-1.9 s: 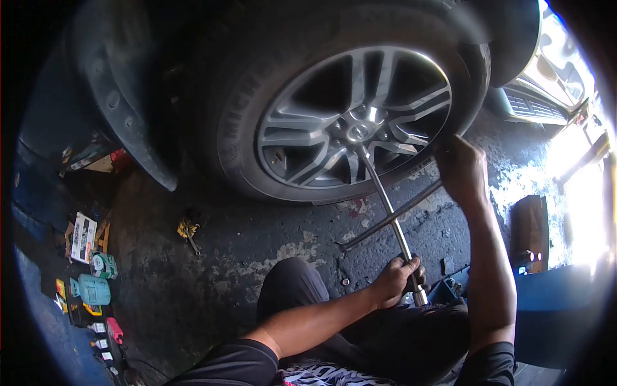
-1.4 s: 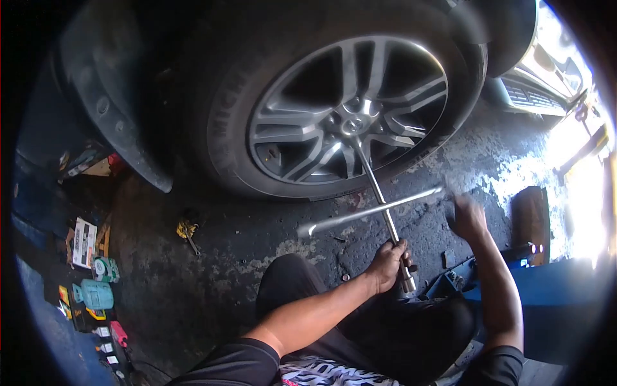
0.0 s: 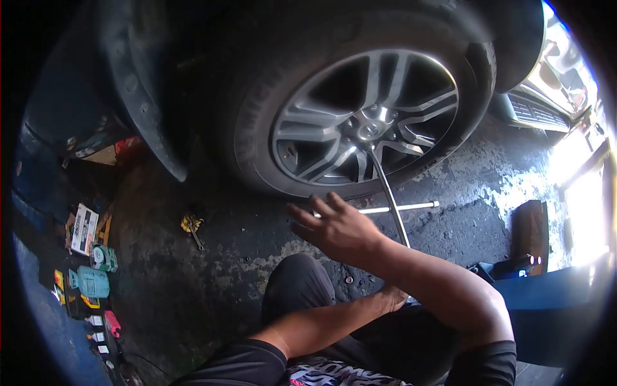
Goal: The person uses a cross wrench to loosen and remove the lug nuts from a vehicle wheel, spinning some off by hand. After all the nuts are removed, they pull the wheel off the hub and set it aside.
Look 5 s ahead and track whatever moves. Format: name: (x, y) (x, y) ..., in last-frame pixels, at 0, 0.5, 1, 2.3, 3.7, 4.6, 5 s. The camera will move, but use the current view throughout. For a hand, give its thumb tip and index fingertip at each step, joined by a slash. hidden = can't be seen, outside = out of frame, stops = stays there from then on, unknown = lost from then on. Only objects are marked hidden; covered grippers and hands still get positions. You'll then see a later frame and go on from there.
chrome cross lug wrench: (393, 209) (393, 208) (392, 205) (391, 205) (391, 206) (405, 198) (396, 202)
left hand: (418, 264)/(423, 263) (418, 254)/(419, 262) (412, 250)/(414, 259) (410, 244)/(411, 254) (301, 214)/(325, 206) (308, 178)/(332, 177) (311, 174)/(336, 175)
right hand: (314, 231)/(301, 224) (474, 290)/(476, 284) (485, 229)/(491, 214) (473, 297)/(474, 284) (430, 179)/(436, 188) (468, 136)/(459, 146) (415, 186)/(418, 200)

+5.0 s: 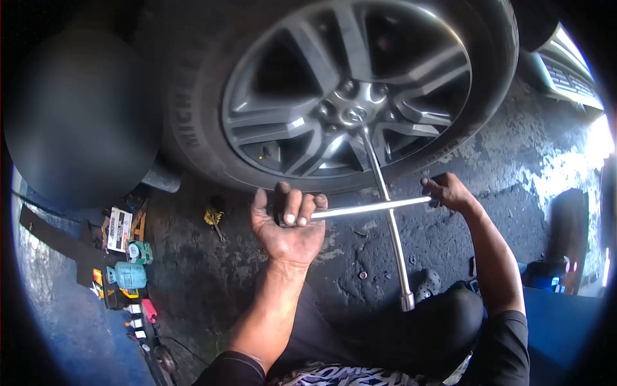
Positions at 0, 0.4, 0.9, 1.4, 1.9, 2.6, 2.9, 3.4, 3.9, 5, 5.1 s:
chrome cross lug wrench: (389, 206) (367, 234) (344, 226) (321, 227) (338, 213) (337, 210) (333, 214) (333, 208) (337, 210) (337, 204) (337, 204)
left hand: (260, 187)/(284, 187) (228, 223)/(246, 234) (219, 228)/(239, 219) (363, 261)/(376, 270) (361, 236)/(362, 253) (356, 216)/(363, 229) (364, 275)/(373, 289) (357, 262)/(365, 278) (359, 250)/(359, 275) (355, 229)/(359, 249) (355, 229)/(357, 248)
right hand: (425, 177)/(432, 193) (427, 199)/(436, 211) (427, 179)/(443, 186) (306, 201)/(327, 197) (468, 279)/(470, 269) (363, 348)/(373, 317) (369, 345)/(370, 319) (427, 244)/(429, 239) (211, 234)/(120, 150) (471, 298)/(475, 290) (482, 278)/(486, 266)

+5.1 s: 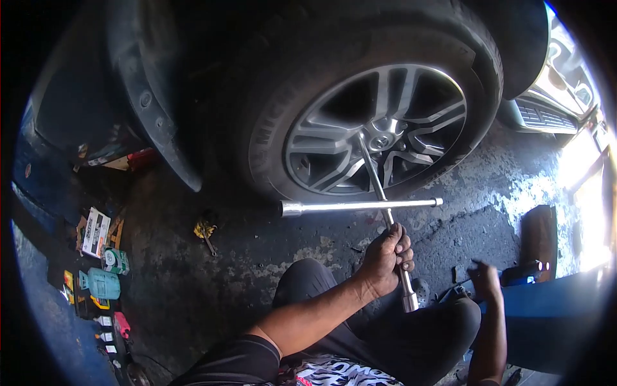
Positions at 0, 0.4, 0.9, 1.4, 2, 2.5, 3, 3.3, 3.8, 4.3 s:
chrome cross lug wrench: (385, 205) (386, 205) (401, 197) (417, 192) (378, 208) (412, 243) (418, 225) (426, 210) stops
left hand: (397, 223)/(400, 237) (376, 220)/(393, 224) (262, 167)/(303, 153) (288, 144)/(339, 127) (349, 222)/(365, 216) (431, 291)/(430, 292) (434, 269)/(433, 271) (440, 257)/(441, 262) (448, 233)/(449, 239) (443, 229)/(445, 234)
right hand: (472, 271)/(473, 263) (422, 207)/(419, 196) (475, 134)/(464, 143) (451, 148)/(443, 158) (397, 189)/(395, 202) (440, 217)/(446, 228) (464, 194)/(471, 202) (434, 212)/(437, 202) (476, 288)/(476, 283) (485, 237)/(483, 241)

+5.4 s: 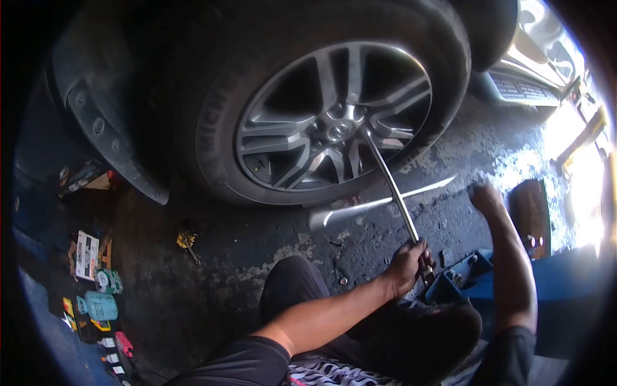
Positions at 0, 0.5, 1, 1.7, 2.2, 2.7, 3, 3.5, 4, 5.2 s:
left hand: (424, 239)/(426, 249) (419, 229)/(424, 237) (419, 222)/(422, 232) (416, 217)/(420, 225) (412, 213)/(417, 218) (427, 230)/(432, 245) (423, 229)/(426, 241) (422, 236)/(429, 240) (421, 224)/(424, 232) (419, 244)/(429, 246)
right hand: (470, 207)/(472, 204) (509, 179)/(520, 159) (454, 249)/(457, 239) (434, 238)/(433, 232) (439, 183)/(450, 152) (442, 213)/(441, 204) (505, 171)/(514, 163) (333, 213)/(317, 204) (481, 242)/(484, 232) (433, 135)/(432, 128)

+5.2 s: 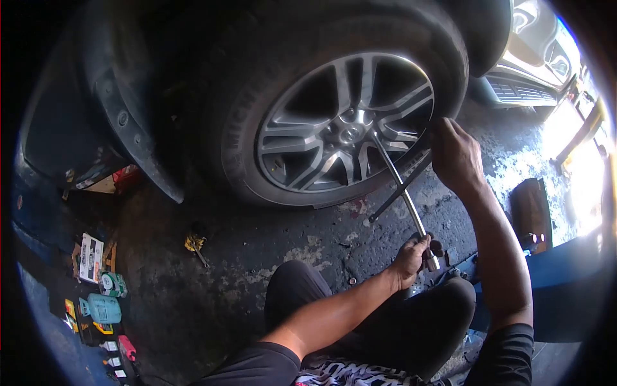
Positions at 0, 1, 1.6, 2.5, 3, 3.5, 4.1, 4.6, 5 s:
chrome cross lug wrench: (401, 188) (405, 178) (408, 190) (404, 192) (417, 209) (385, 200) (369, 196) (368, 196) (364, 199)
left hand: (427, 236)/(437, 238) (395, 215)/(393, 209) (382, 223)/(371, 230) (362, 221)/(347, 228) (374, 242)/(360, 250) (348, 245)/(336, 253) (338, 236)/(336, 240) (345, 236)/(335, 241) (331, 233)/(319, 241)
right hand: (437, 134)/(436, 127) (427, 134)/(431, 124) (453, 119)/(459, 123) (457, 144)/(460, 146) (469, 153)/(464, 161) (446, 117)/(443, 125) (403, 91)/(405, 95) (412, 101)/(414, 97) (431, 122)/(436, 127)

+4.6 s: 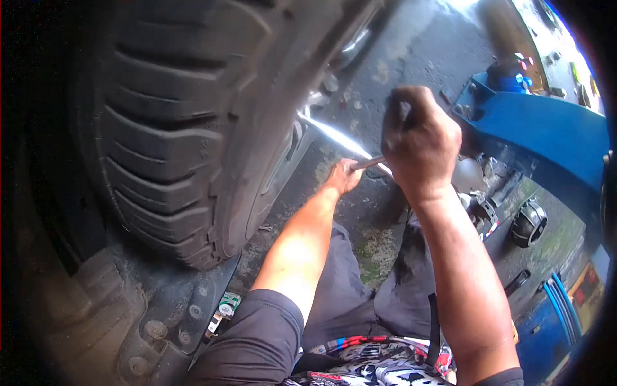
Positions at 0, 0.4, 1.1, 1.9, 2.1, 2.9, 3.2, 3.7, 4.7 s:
chrome cross lug wrench: (376, 161) (373, 159) (371, 159) (407, 138) (398, 131) (391, 138) (390, 138) (391, 136) (416, 117)
left hand: (364, 166)/(358, 170) (354, 176)/(348, 182) (353, 180)/(347, 191) (384, 155)/(377, 162) (379, 154)/(377, 153) (375, 158)/(364, 166) (366, 169)/(357, 177) (366, 173)/(354, 184) (393, 146)/(382, 156)
right hand: (396, 101)/(398, 98) (410, 71)/(415, 68) (409, 69)/(410, 64) (454, 48)/(449, 46) (436, 72)/(433, 62) (445, 46)/(445, 45) (438, 34)/(439, 34) (431, 34)/(431, 34) (460, 29)/(456, 28)

